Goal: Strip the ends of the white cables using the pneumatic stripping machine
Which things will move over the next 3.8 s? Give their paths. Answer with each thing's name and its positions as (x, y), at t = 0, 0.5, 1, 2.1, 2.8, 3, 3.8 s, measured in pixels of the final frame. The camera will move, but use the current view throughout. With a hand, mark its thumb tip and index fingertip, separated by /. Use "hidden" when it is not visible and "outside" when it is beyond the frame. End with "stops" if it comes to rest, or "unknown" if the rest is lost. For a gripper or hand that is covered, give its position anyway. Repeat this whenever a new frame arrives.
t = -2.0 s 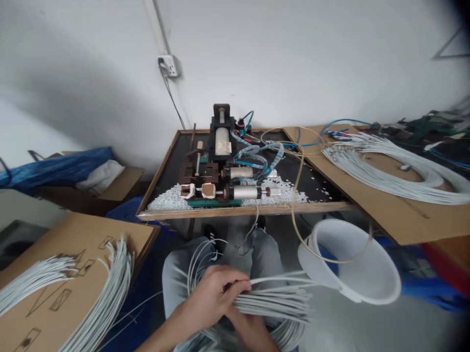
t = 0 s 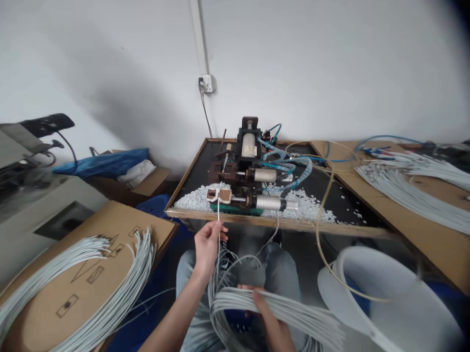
bundle of white cables: (253, 302) (259, 300) (257, 304) (258, 338) (265, 315) (265, 313) (253, 309)
single white cable: hidden hidden hidden hidden (267, 272) (267, 264) (217, 211)
right hand: (254, 289)/(245, 290) (259, 283)/(250, 288) (253, 289)/(246, 293) (241, 313)/(233, 321) (255, 298)/(247, 285) (258, 292)/(249, 280) (257, 294)/(245, 284)

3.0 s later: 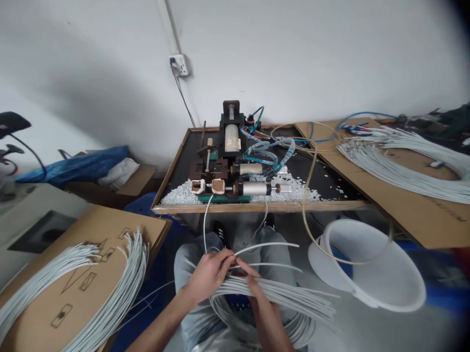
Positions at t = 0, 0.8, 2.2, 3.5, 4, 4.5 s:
bundle of white cables: (257, 290) (246, 289) (249, 281) (246, 290) (247, 291) (249, 293)
single white cable: (257, 246) (203, 203) (204, 204) (202, 210) (215, 217) hidden
left hand: (233, 259)/(240, 263) (206, 205)/(210, 213) (206, 195)/(210, 200) (211, 212)/(211, 210) (224, 222)/(226, 220) (235, 243)/(236, 241)
right hand: (249, 273)/(241, 264) (249, 276)/(238, 268) (254, 269)/(245, 264) (246, 277)/(237, 277) (245, 280)/(236, 280) (246, 281)/(237, 281)

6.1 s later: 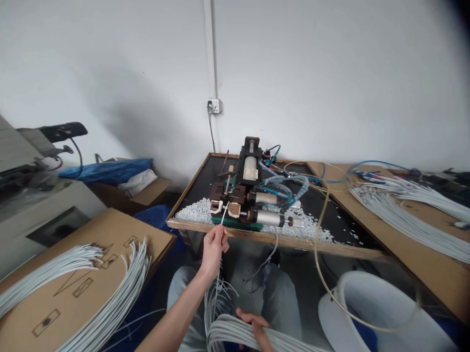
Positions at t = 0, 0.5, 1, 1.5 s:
left hand: (224, 224)/(226, 235) (223, 217)/(228, 225) (223, 218)/(228, 225) (224, 239)/(228, 240)

